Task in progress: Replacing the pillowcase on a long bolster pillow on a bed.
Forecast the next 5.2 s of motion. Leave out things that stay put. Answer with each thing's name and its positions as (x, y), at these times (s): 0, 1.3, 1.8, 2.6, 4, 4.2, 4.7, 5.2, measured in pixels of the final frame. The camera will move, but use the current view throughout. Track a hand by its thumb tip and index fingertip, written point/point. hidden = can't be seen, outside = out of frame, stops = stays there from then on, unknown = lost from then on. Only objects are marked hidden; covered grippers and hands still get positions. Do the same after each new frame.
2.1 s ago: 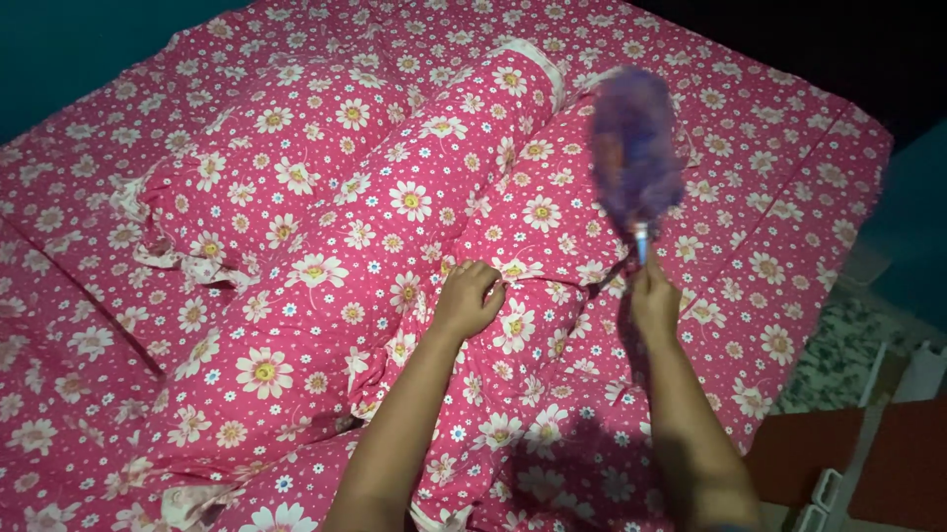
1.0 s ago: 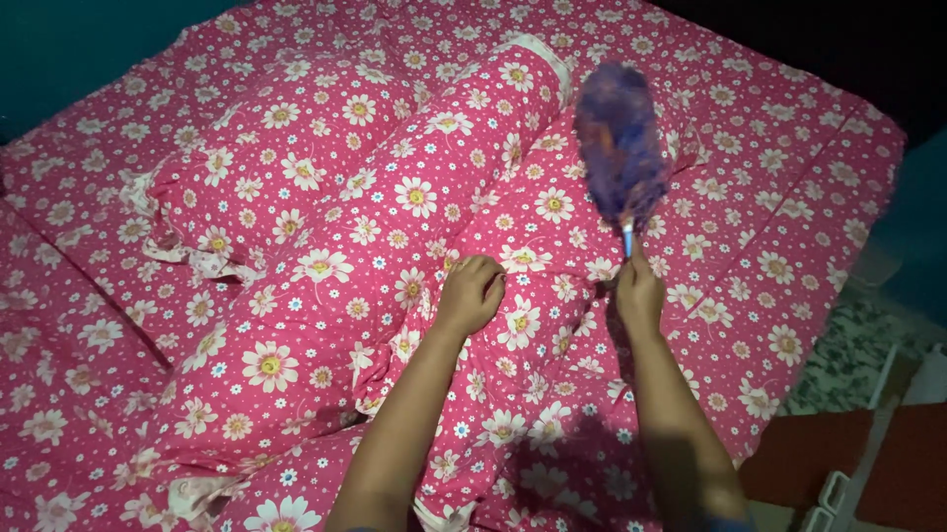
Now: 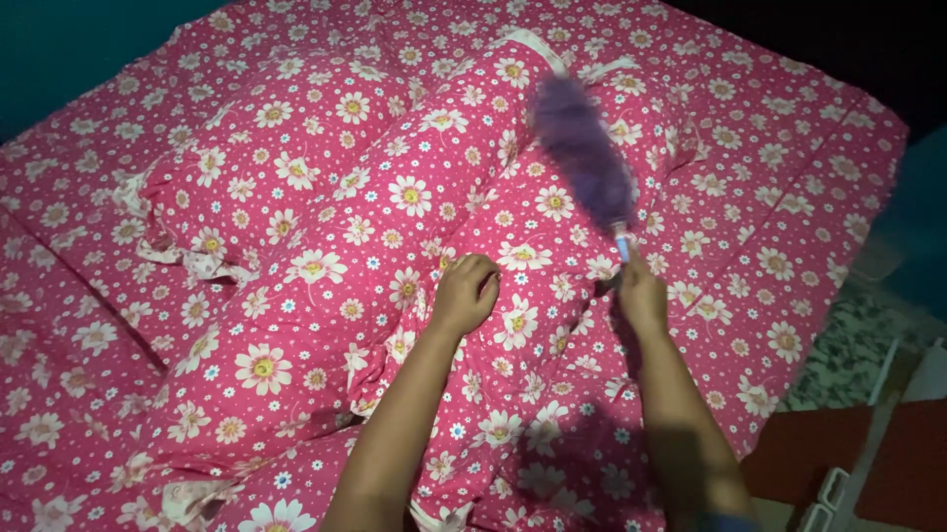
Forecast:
purple feather duster: (587, 164) (627, 165) (567, 178) (704, 178) (709, 174) (538, 184) (681, 166) (617, 170)
right hand: (627, 267)/(629, 243) (639, 267)/(648, 246) (629, 281)/(627, 259) (678, 271)/(692, 247) (676, 267)/(691, 247) (609, 291)/(599, 261) (672, 267)/(683, 242) (651, 273)/(652, 260)

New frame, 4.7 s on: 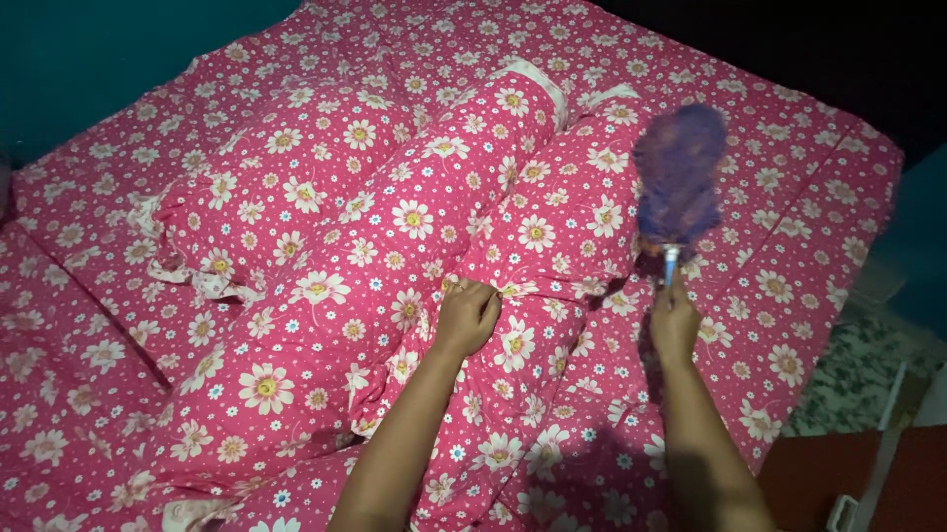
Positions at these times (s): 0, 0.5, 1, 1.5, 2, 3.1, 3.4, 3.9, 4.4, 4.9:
purple feather duster: (678, 188) (615, 191) (522, 227) (512, 206) (607, 170) (619, 172) (652, 177) (631, 175) (584, 183) (552, 201)
left hand: (496, 297)/(495, 296) (496, 298)/(494, 297) (496, 297)/(493, 296) (494, 296)/(493, 294) (496, 297)/(494, 294) (499, 298)/(489, 271) (499, 300)/(490, 273) (503, 303)/(505, 287) (501, 302)/(504, 292) (503, 295)/(490, 302)
right hand: (671, 287)/(681, 262) (650, 292)/(651, 280) (612, 305)/(607, 279) (613, 303)/(611, 285) (649, 300)/(649, 283) (657, 298)/(668, 276) (661, 287)/(663, 292) (654, 288)/(654, 272) (635, 297)/(634, 278) (631, 301)/(629, 278)

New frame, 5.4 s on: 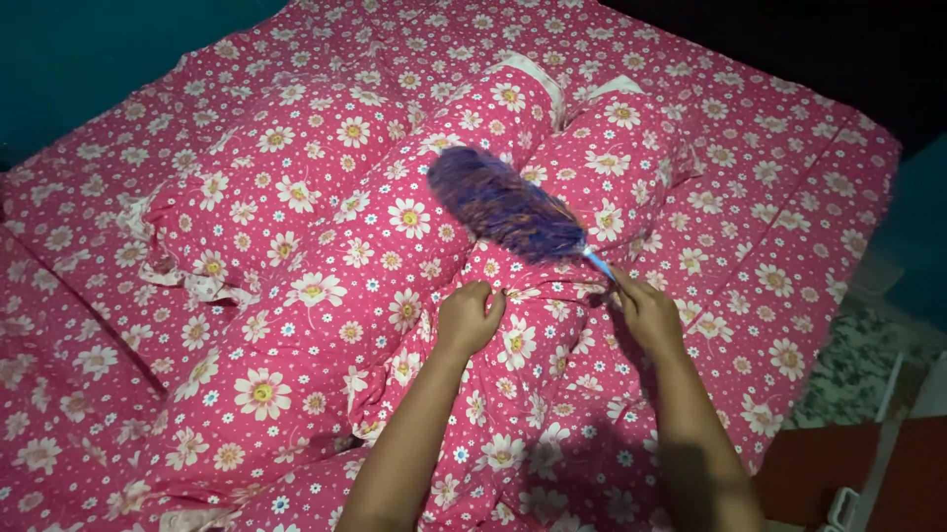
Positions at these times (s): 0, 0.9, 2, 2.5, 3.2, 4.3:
purple feather duster: (516, 211) (633, 145) (675, 169) (650, 165) (586, 156) (642, 173)
right hand: (619, 288)/(611, 263) (635, 284)/(650, 255) (663, 278)/(671, 256) (647, 272)/(653, 249) (618, 283)/(618, 267) (643, 286)/(649, 260)

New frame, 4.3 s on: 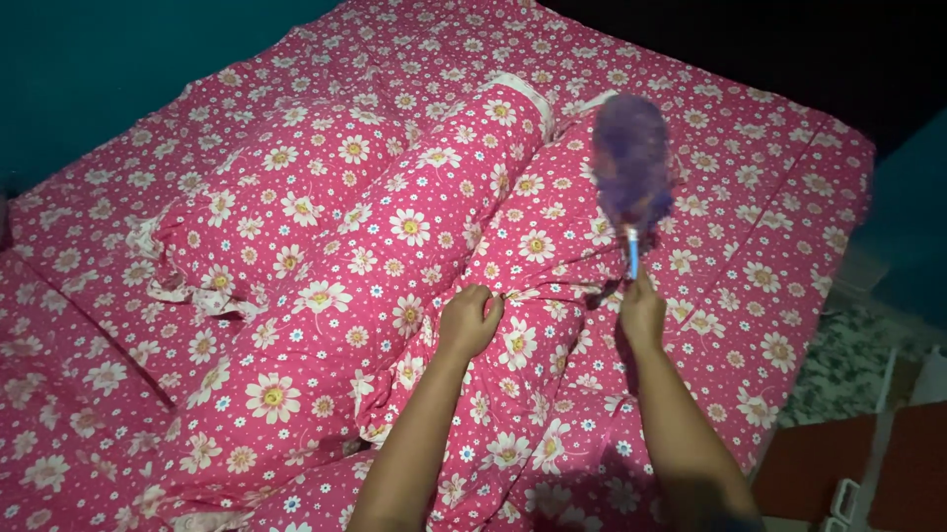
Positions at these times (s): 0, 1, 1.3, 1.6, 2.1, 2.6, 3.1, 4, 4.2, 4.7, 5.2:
purple feather duster: (632, 174) (601, 178) (541, 177) (618, 174) (648, 159) (602, 158) (507, 192) (574, 151) (477, 239) (478, 220) (584, 158)
pink floral pillow: (536, 288) (537, 287) (535, 291) (535, 291) (542, 266) (547, 280) (537, 263) (530, 266) stops
left hand: (500, 298)/(488, 302) (500, 301)/(490, 298) (496, 312)/(489, 288) (526, 398)/(468, 328) (474, 299)/(468, 265) (457, 304)/(467, 273) (477, 308)/(480, 300) (479, 352)/(478, 311) stops
right hand: (638, 283)/(643, 258) (626, 289)/(622, 267) (618, 297)/(616, 273) (633, 290)/(633, 263) (645, 286)/(652, 258) (633, 284)/(640, 255) (593, 292)/(584, 264) (616, 285)/(615, 262) (596, 295)/(584, 276) (613, 292)/(598, 276) (640, 283)/(643, 255)

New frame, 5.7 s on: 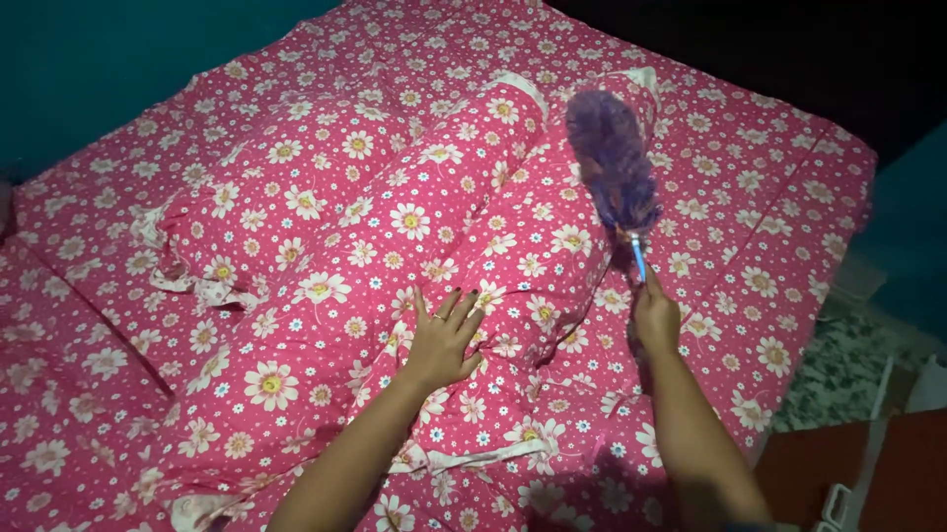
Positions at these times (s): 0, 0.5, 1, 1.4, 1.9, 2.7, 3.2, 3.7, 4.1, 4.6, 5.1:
purple feather duster: (616, 174) (637, 171) (606, 171) (501, 213) (607, 158) (485, 228) (548, 177) (607, 165) (630, 169) (635, 170) (610, 179)
right hand: (643, 286)/(645, 264) (644, 281)/(646, 261) (636, 289)/(639, 270) (617, 293)/(610, 270) (652, 288)/(656, 265) (617, 301)/(609, 280) (637, 295)/(637, 272) (643, 288)/(648, 262) (645, 287)/(649, 264) stops

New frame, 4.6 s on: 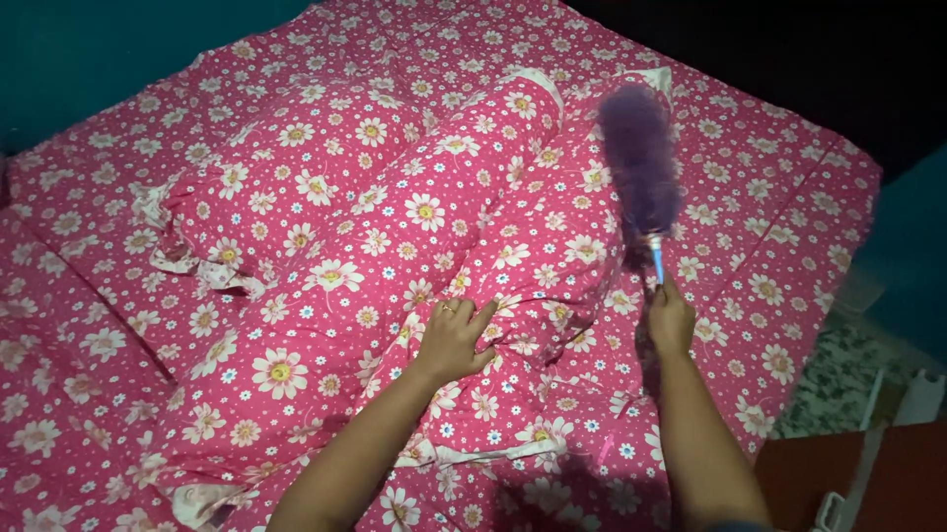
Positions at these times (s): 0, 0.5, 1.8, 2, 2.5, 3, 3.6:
purple feather duster: (641, 173) (616, 181) (650, 182) (504, 233) (527, 197) (571, 187) (537, 205)
left hand: (493, 351)/(492, 302) (491, 349)/(491, 302) (493, 350)/(493, 301) (492, 348)/(493, 301) (494, 352)/(491, 301) (489, 341)/(486, 296) (488, 372)/(479, 290)
right hand: (657, 289)/(659, 273) (653, 292)/(655, 272) (667, 289)/(672, 271) (625, 297)/(619, 275) (637, 302)/(632, 278) (636, 298)/(635, 277) (610, 309)/(611, 292)

